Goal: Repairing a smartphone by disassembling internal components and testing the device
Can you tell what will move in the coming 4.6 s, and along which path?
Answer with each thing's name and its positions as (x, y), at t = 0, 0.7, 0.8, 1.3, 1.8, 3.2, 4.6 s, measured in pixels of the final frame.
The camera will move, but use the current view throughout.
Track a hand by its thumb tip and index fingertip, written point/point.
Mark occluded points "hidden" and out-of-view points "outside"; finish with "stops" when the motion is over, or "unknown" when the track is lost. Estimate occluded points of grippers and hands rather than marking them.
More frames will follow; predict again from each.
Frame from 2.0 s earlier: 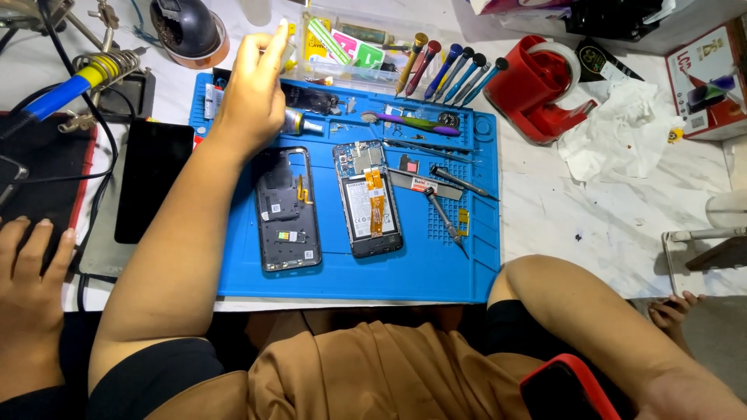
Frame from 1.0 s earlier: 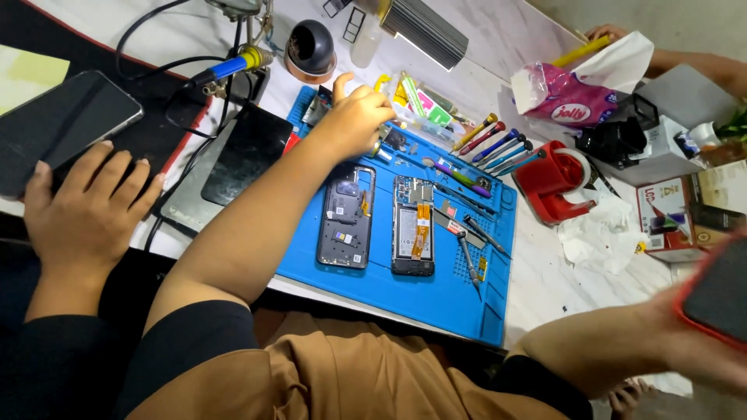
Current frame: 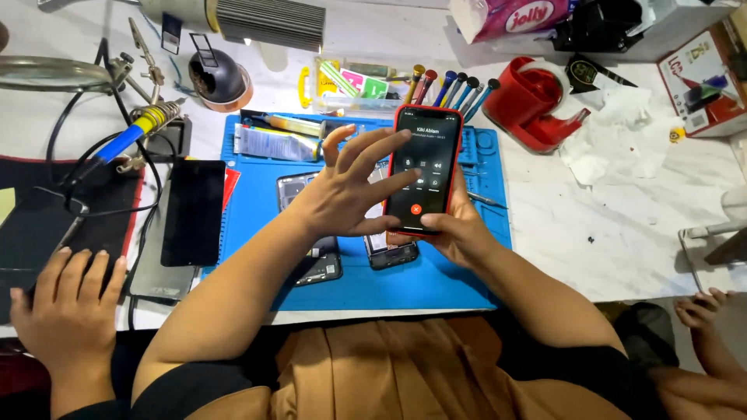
smartphone in red case: (423, 170) (421, 188) stops
left hand: (402, 225)/(421, 171) (391, 200)/(406, 151) (388, 196)/(402, 150) (381, 196)/(399, 151) (393, 260)/(414, 217) (408, 259)/(422, 213) (397, 219)/(421, 182)
right hand: (425, 217)/(443, 151) (416, 228)/(433, 171) (419, 228)/(435, 174) (414, 244)/(432, 179) (420, 227)/(439, 172) (428, 226)/(440, 173) (428, 227)/(437, 172)

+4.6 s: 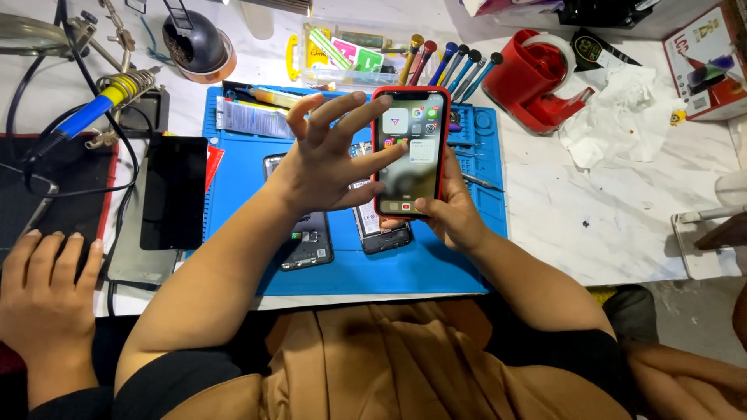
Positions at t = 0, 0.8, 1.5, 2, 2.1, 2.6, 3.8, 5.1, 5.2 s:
smartphone in red case: (410, 152) (411, 151) (411, 152) (410, 153) (410, 153) (411, 152) (410, 147) (529, 88) (526, 90)
left hand: (384, 186)/(410, 146) (378, 164)/(389, 123) (381, 186)/(396, 148) (379, 183)/(395, 139) (378, 177)/(393, 134) (373, 168)/(386, 122) (377, 156)/(382, 107) (379, 157)/(389, 129) (379, 156)/(389, 131)
right hand: (419, 196)/(428, 137) (423, 216)/(426, 135) (422, 217)/(424, 138) (422, 218)/(424, 137) (423, 218)/(425, 138) (422, 219)/(428, 135) (412, 217)/(435, 128) (533, 114)/(555, 92) (529, 115)/(549, 94)

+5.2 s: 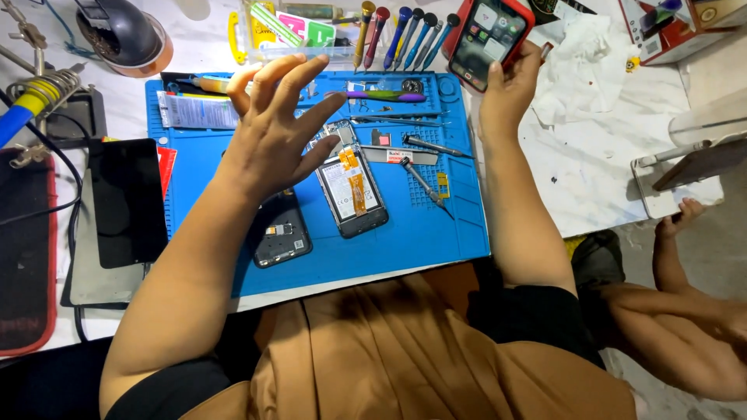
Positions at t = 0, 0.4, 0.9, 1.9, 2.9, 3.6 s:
smartphone in red case: (489, 41) (487, 47) (476, 55) (463, 68) hidden hidden
gray precision screwdriver with black cap: (425, 186) (425, 186) (425, 186) (398, 147) (371, 212) (361, 233)
left hand: (337, 131)/(343, 101) (339, 132)/(342, 106) (329, 131)/(330, 118) (351, 191)/(350, 177) (332, 212)/(359, 185) (328, 219)/(357, 183)
right hand: (494, 69)/(513, 43) (494, 69)/(517, 43) (498, 68)/(545, 32) (404, 163)/(395, 125) (374, 221)/(385, 207) (361, 236)/(356, 223)

